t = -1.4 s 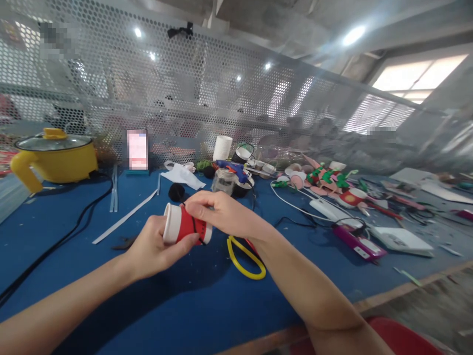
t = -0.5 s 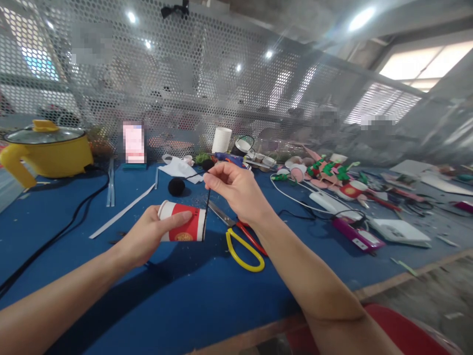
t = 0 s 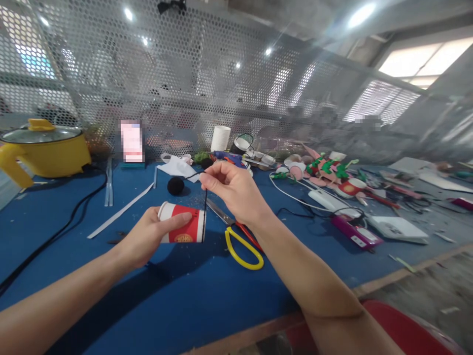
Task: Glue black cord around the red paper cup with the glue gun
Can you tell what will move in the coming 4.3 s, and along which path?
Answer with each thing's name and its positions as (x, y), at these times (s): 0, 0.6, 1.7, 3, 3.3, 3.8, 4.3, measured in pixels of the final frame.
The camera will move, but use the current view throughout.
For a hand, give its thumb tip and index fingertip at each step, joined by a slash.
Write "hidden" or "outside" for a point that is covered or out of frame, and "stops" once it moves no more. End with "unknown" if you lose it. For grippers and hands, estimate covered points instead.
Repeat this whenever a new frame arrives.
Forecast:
black cord: (205, 205) (204, 207) (207, 204) (204, 212) stops
right hand: (198, 176)/(204, 180) (196, 177)/(202, 180) (201, 172)/(208, 177) (196, 184)/(200, 188) (193, 189)/(197, 193) (195, 187)/(199, 191) (190, 193)/(194, 197)

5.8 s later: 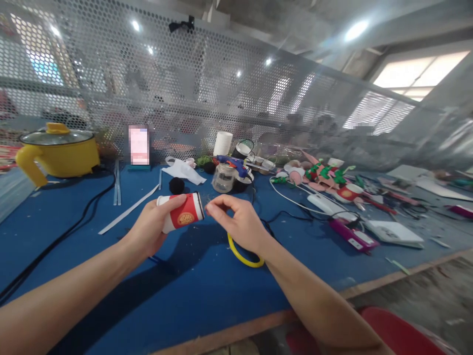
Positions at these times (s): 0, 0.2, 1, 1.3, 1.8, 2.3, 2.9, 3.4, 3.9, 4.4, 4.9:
red paper cup: (181, 211) (182, 213) (184, 215) (184, 215) (185, 216) (188, 216) (186, 218) (188, 216) (198, 214) (191, 218) (188, 218)
black cord: (200, 205) (201, 207) (202, 210) (203, 210) (203, 211) (204, 215) (203, 212) (207, 213) (215, 212) (209, 220) (199, 218)
left hand: (191, 196)/(193, 201) (193, 199)/(191, 206) (195, 203)/(194, 210) (196, 203)/(193, 210) (196, 204)/(194, 211) (201, 210)/(199, 220) (194, 202)/(197, 208) (199, 206)/(198, 210) (208, 225)/(210, 221) (203, 214)/(202, 215) (203, 214)/(199, 215)
right hand: (211, 205)/(209, 211) (207, 214)/(204, 218) (208, 218)/(206, 224) (208, 216)/(206, 223) (209, 215)/(208, 223) (211, 213)/(210, 220) (209, 217)/(208, 222) (212, 206)/(210, 216) (215, 204)/(219, 213) (216, 209)/(196, 208) (234, 173)/(228, 175)

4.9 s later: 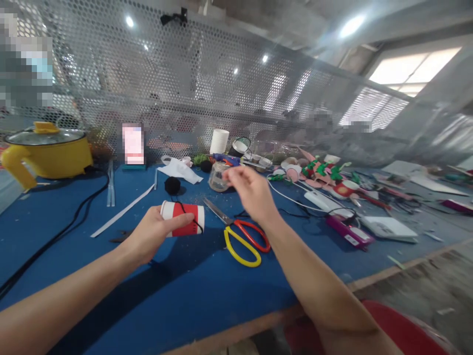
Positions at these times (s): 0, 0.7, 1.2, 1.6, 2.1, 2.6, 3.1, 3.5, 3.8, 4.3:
red paper cup: (183, 219) (180, 214) (174, 207) (168, 205) stops
black cord: (194, 219) (191, 215) (187, 207) stops
blue glue gun: (230, 161) (231, 157) (248, 175) (240, 203) (237, 207) (238, 204) (241, 202) (243, 198) stops
left hand: (198, 215)/(194, 216) (195, 212)/(192, 214) (188, 202)/(186, 204) (181, 192)/(183, 198) (181, 192)/(181, 197) (185, 196)/(185, 199) (186, 196)/(185, 198) (188, 200)/(185, 202) (189, 203)/(186, 204) (187, 199)/(185, 200)
right hand: (229, 172)/(223, 174) (230, 162)/(229, 166) (237, 191)/(231, 193) (227, 216)/(236, 228) (229, 219)/(229, 226) (228, 218)/(228, 219) (230, 217)/(241, 230) (231, 212)/(245, 228) stops

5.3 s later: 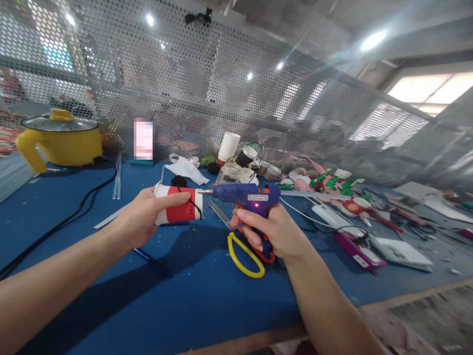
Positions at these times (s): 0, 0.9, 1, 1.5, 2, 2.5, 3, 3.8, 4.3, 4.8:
black cord: (194, 204) (193, 202) (193, 201) (193, 201) (195, 206) (185, 198) (184, 196) (183, 195) (189, 203) (190, 203)
blue glue gun: (249, 197) (250, 201) (251, 202) (251, 202) (253, 198) (256, 193) (260, 193) (261, 194) (256, 202) (260, 169)
left hand: (193, 196)/(193, 199) (190, 190)/(195, 195) (190, 190)/(194, 194) (190, 191)/(195, 194) (195, 197)/(194, 199) (200, 209)/(197, 206) (193, 216)/(195, 215) (193, 216)/(194, 214) (193, 196)/(191, 194) (192, 197)/(189, 196)
right hand: (237, 211)/(234, 223) (240, 216)/(238, 224) (240, 217)/(239, 225) (240, 219)/(239, 226) (242, 212)/(239, 224) (244, 206)/(241, 219) (246, 207)/(243, 221) (246, 209)/(245, 224) (243, 219)/(244, 232) (251, 179)/(253, 186)

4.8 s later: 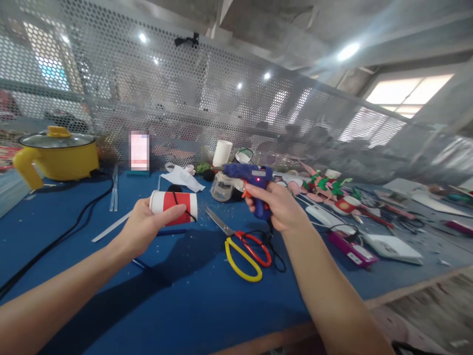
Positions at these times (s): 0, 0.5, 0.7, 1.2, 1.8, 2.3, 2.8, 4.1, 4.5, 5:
red paper cup: (174, 208) (175, 209) (176, 208) (183, 217) (183, 220) (186, 224) (187, 223) (184, 218) stops
black cord: (186, 212) (187, 214) (188, 214) (188, 213) (204, 214) (209, 213) (209, 214) stops
blue glue gun: (251, 177) (234, 171) stops
left hand: (188, 206)/(185, 205) (189, 208)/(187, 209) (189, 209)/(188, 210) (195, 227)/(192, 228) (197, 221)/(193, 222) (198, 220)/(195, 222) (198, 225)/(193, 226) (198, 229)/(192, 225) stops
right hand: (243, 186)/(246, 192) (228, 167)/(230, 177) (230, 167)/(231, 179) (185, 198)/(189, 206) (200, 191)/(203, 193) (204, 189)/(205, 186) (203, 189)/(205, 186) (203, 193)/(203, 192) (202, 194)/(202, 194) (201, 196)/(201, 195)

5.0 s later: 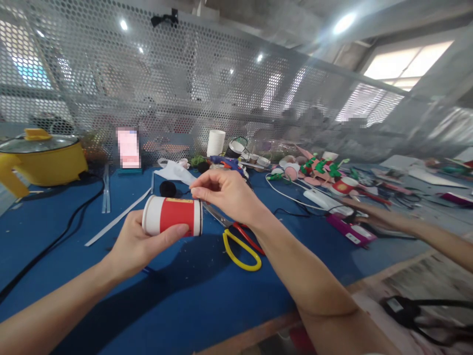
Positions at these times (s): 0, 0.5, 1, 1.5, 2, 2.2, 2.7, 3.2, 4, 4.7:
black cord: (201, 213) (201, 215) (199, 215) (199, 215) (183, 200) (183, 202) (188, 206) (198, 213) (199, 216) (195, 217)
left hand: (189, 228)/(184, 222) (188, 227)/(184, 222) (185, 222)/(181, 220) (186, 221)/(180, 220) (170, 194)/(178, 192) (168, 196)/(178, 194) (179, 202)/(183, 201) (190, 227)/(189, 219) (186, 214)/(192, 215) (190, 218)/(189, 219)
right hand: (191, 192)/(191, 191) (191, 194)/(191, 193) (190, 195)/(190, 194) (190, 194)/(190, 195) (199, 188)/(196, 195) (193, 214)/(192, 209) (190, 220)/(195, 218) (200, 201)/(203, 212) (196, 205)/(203, 215) (199, 187)/(181, 194)

